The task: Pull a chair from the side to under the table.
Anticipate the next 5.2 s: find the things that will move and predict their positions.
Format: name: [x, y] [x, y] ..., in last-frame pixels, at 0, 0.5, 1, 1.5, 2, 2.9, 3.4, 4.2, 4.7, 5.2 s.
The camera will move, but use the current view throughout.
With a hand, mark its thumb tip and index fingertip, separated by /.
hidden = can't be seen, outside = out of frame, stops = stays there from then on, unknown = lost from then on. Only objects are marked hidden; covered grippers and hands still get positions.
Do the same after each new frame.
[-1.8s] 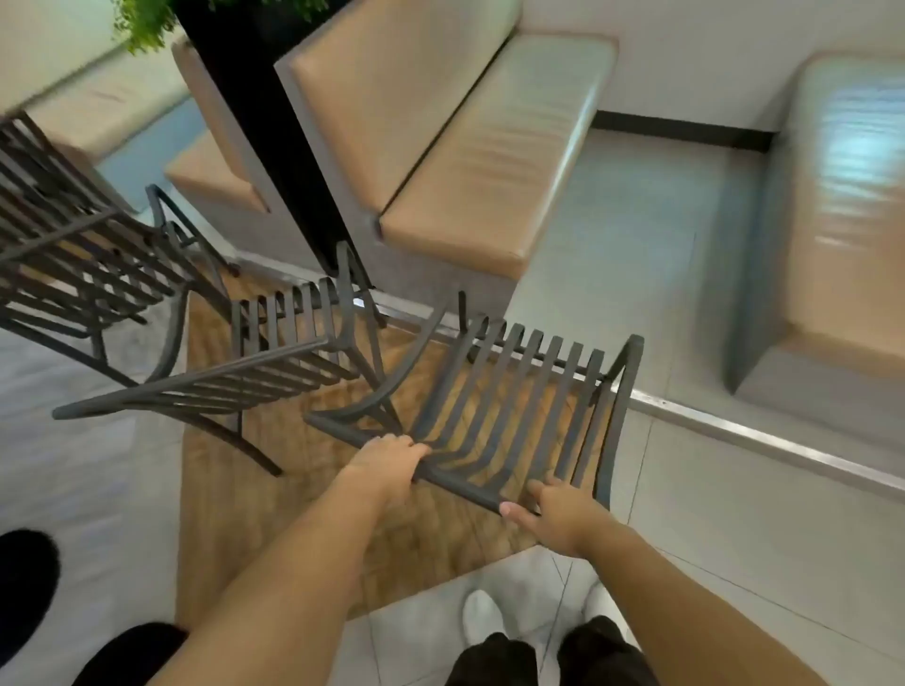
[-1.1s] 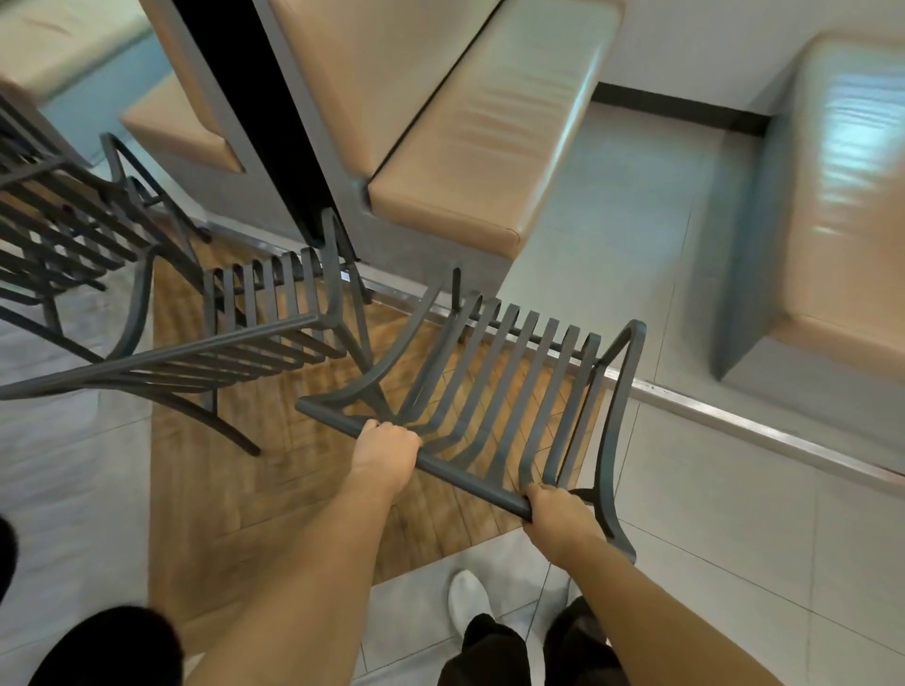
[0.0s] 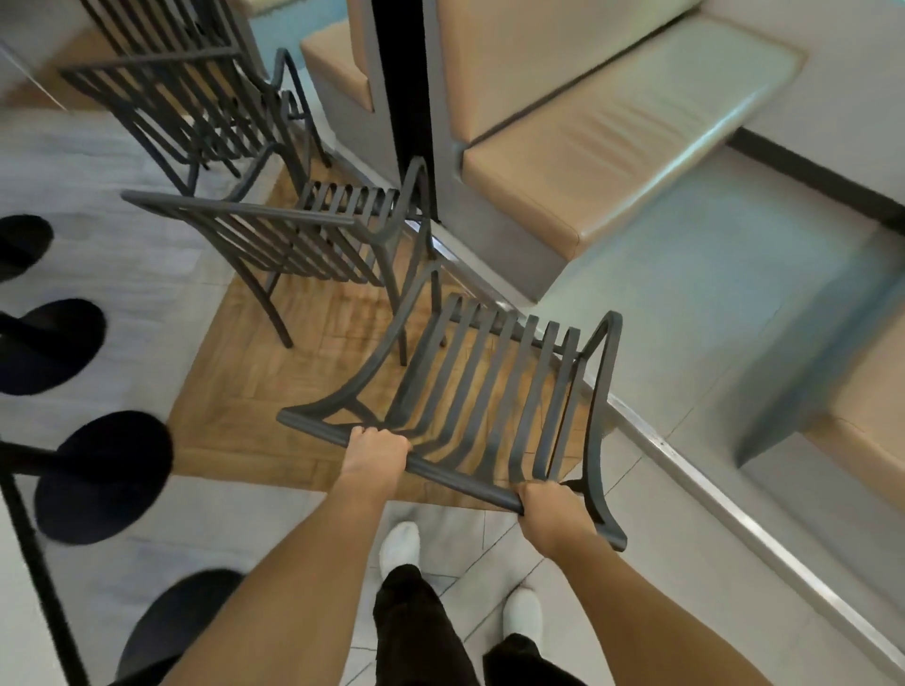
dark gray slatted armchair: [474, 407] [483, 420] [511, 434] [532, 454] [541, 442] [518, 481] [504, 457] [470, 452] [414, 452] [355, 488]
left hand: [386, 455]/[407, 443] [450, 520]/[427, 504] [491, 541]/[470, 520] [587, 566]/[553, 562] [615, 542]/[596, 554] [635, 524]/[632, 528] [625, 452]/[622, 449] [570, 407]/[561, 415] [517, 421]/[507, 425] [456, 466]/[443, 464]
right hand: [525, 508]/[514, 504] [574, 514]/[557, 511] [613, 511]/[595, 508] [675, 487]/[649, 486] [679, 446]/[655, 453] [618, 374]/[597, 412] [558, 324]/[552, 364] [490, 311]/[484, 345] [438, 332]/[430, 359] [379, 363]/[375, 391]

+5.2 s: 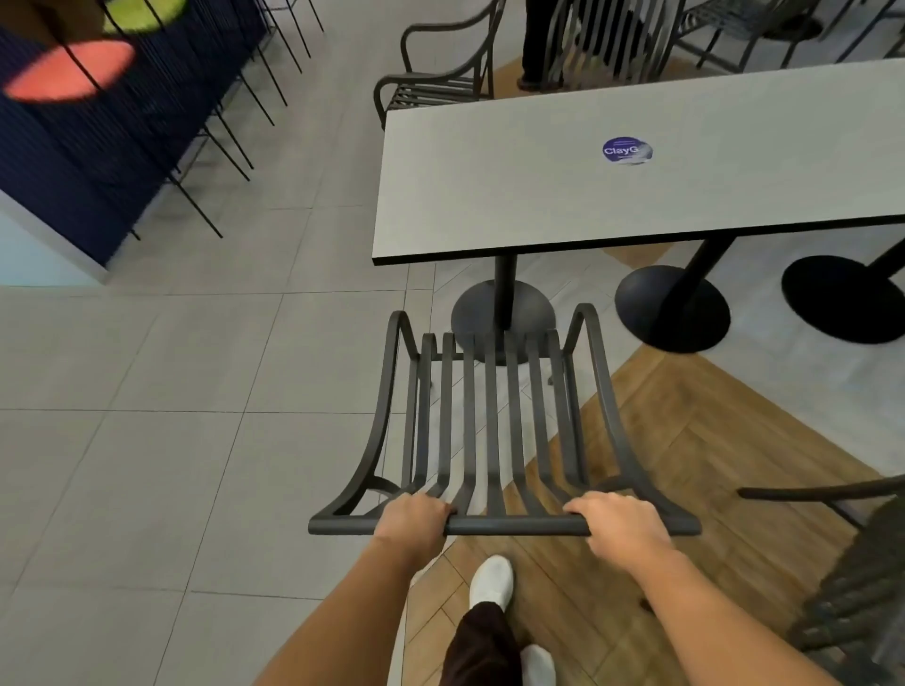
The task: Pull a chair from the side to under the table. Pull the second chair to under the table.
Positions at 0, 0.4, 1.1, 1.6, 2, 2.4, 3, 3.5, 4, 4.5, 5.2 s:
dark gray slatted armchair: [495, 431] [494, 393] [493, 379] [505, 357] [558, 372] stops
dark gray slatted armchair: [863, 594] [863, 594] [863, 594] [863, 594] outside outside outside outside outside outside outside
left hand: [437, 516]/[453, 509] [449, 457]/[460, 454] [482, 449]/[471, 434] [653, 402]/[627, 402] [867, 487]/[816, 470] outside outside outside outside outside/[896, 560] outside/[902, 627]
right hand: [588, 524]/[561, 500] [589, 452]/[561, 437] [566, 431]/[570, 411] [786, 439]/[778, 450] outside outside outside outside outside outside outside

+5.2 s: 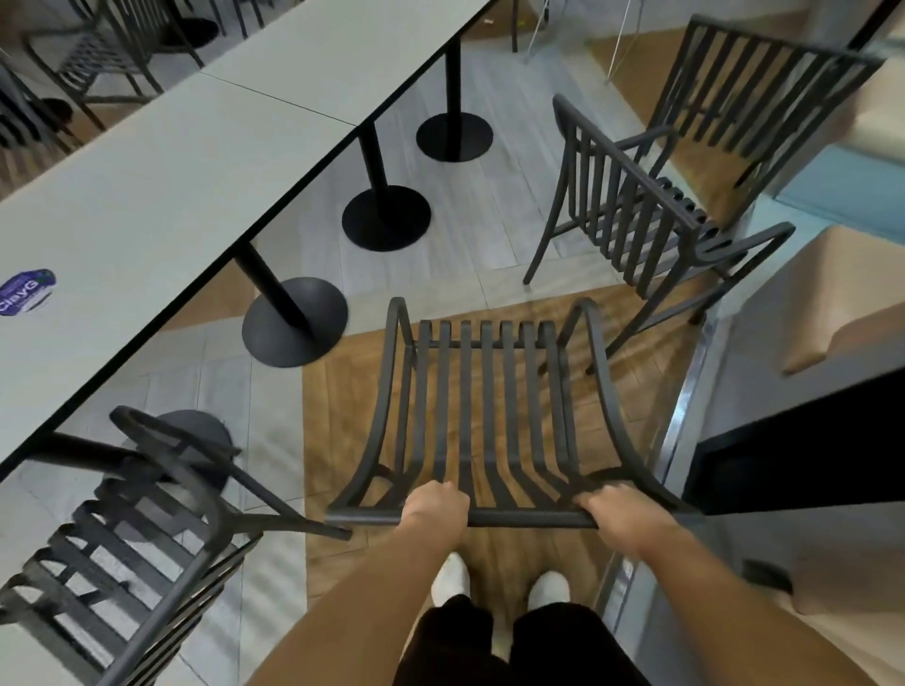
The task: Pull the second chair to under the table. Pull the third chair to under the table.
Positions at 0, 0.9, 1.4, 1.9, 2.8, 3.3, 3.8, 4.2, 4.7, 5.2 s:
dark gray slatted armchair: [488, 424] [471, 407] [435, 410] [424, 376] [352, 332] [338, 315] [334, 313] [335, 302] [365, 272] [365, 272]
dark gray slatted armchair: [643, 226] [643, 226] [643, 226] [643, 226] [643, 226] [643, 226] [643, 226] [643, 226] [643, 226] [664, 173]
left hand: [443, 512]/[448, 505] [503, 493]/[501, 491] [484, 483]/[480, 483] [468, 435]/[464, 427] [372, 366]/[371, 360] [348, 342]/[350, 339] [362, 321]/[357, 325] [411, 236]/[407, 241] [515, 166]/[508, 172] [602, 136]/[596, 144]
right hand: [600, 510]/[577, 508] [613, 401]/[579, 409] [566, 375]/[536, 386] [540, 338]/[521, 351] [440, 272]/[421, 287] [421, 255]/[405, 269] [417, 255]/[408, 254] [466, 201]/[467, 207] [603, 144]/[600, 142] [633, 175]/[643, 166]

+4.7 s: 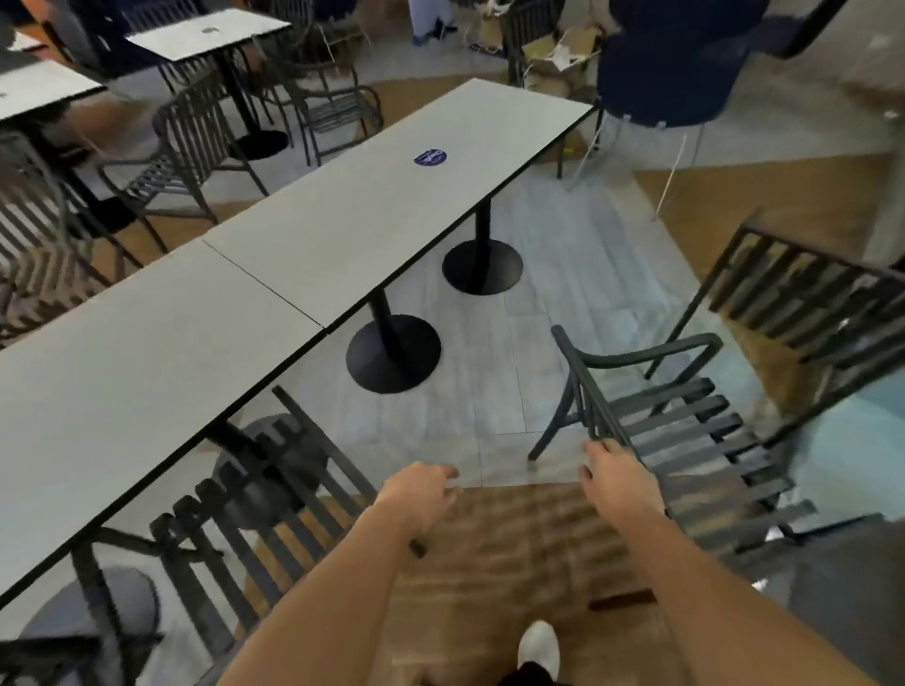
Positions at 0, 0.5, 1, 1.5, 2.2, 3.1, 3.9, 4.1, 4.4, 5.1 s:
dark gray slatted armchair: [679, 453] [684, 447] [666, 445] [659, 454] [634, 445] [579, 415] [531, 399] [519, 391] [491, 378] [457, 362]
left hand: [458, 484]/[456, 472] [590, 437]/[586, 433] [596, 423]/[627, 406] [587, 403]/[587, 404] [573, 427]/[572, 438] [572, 467]/[570, 463] [592, 443]/[584, 441] [582, 431]/[574, 429] [548, 405]/[540, 401] [497, 375]/[489, 372]
right hand: [586, 460]/[587, 444] [632, 494]/[652, 466] [637, 487]/[650, 494] [647, 504]/[647, 506] [690, 531]/[684, 533] [709, 455]/[700, 457] [669, 364]/[655, 371] [649, 347]/[637, 356] [610, 323]/[599, 331] [558, 301]/[548, 305]

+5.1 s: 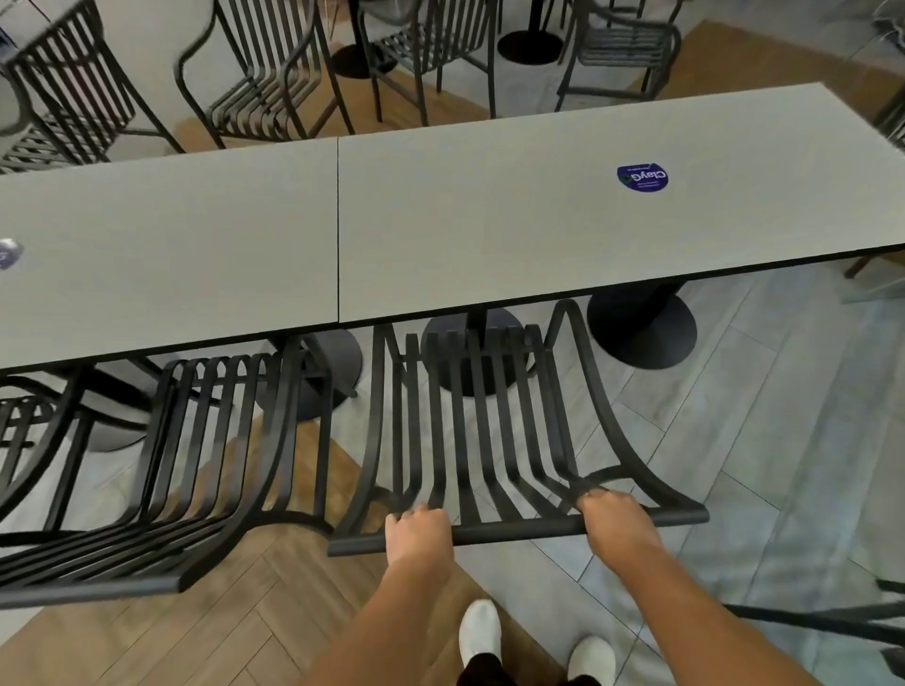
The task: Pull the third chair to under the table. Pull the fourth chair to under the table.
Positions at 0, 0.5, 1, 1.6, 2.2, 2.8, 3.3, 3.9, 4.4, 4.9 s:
dark gray slatted armchair: [484, 431] [483, 431] [506, 417] stops
dark gray slatted armchair: [870, 625] [870, 625] [870, 625] outside outside outside outside [901, 645] [826, 551] [801, 524]
left hand: [433, 542]/[436, 523] [464, 542]/[459, 514] [732, 577]/[725, 526] outside outside outside outside outside outside outside
right hand: [601, 515]/[588, 504] [600, 525]/[595, 500] [805, 606]/[803, 576] outside outside outside outside outside outside outside

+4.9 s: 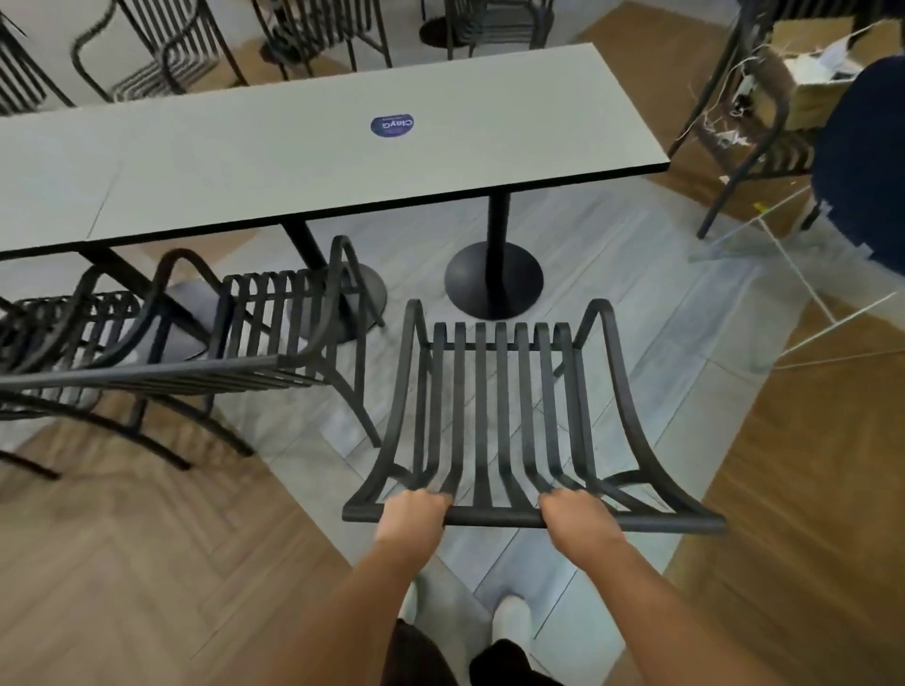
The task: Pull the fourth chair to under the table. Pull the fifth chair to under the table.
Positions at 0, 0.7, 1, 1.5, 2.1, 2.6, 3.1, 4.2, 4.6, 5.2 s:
dark gray slatted armchair: [502, 421] [495, 341] [491, 312] [490, 288] [491, 279] [522, 276] [522, 276] [522, 276] [522, 276] hidden
left hand: [428, 504]/[445, 498] [436, 406]/[449, 402] [436, 365]/[445, 365] [437, 325]/[447, 327] [476, 319]/[463, 310] [593, 228]/[577, 242] [677, 181]/[662, 198] [660, 20]/[652, 38] outside/[633, 11] outside
right hand: [567, 510]/[551, 507] [556, 401]/[545, 400] [548, 357]/[538, 359] [544, 322]/[535, 323] [521, 313]/[536, 308] [658, 229]/[663, 239] [761, 164]/[765, 177] [717, 15]/[722, 23] outside outside

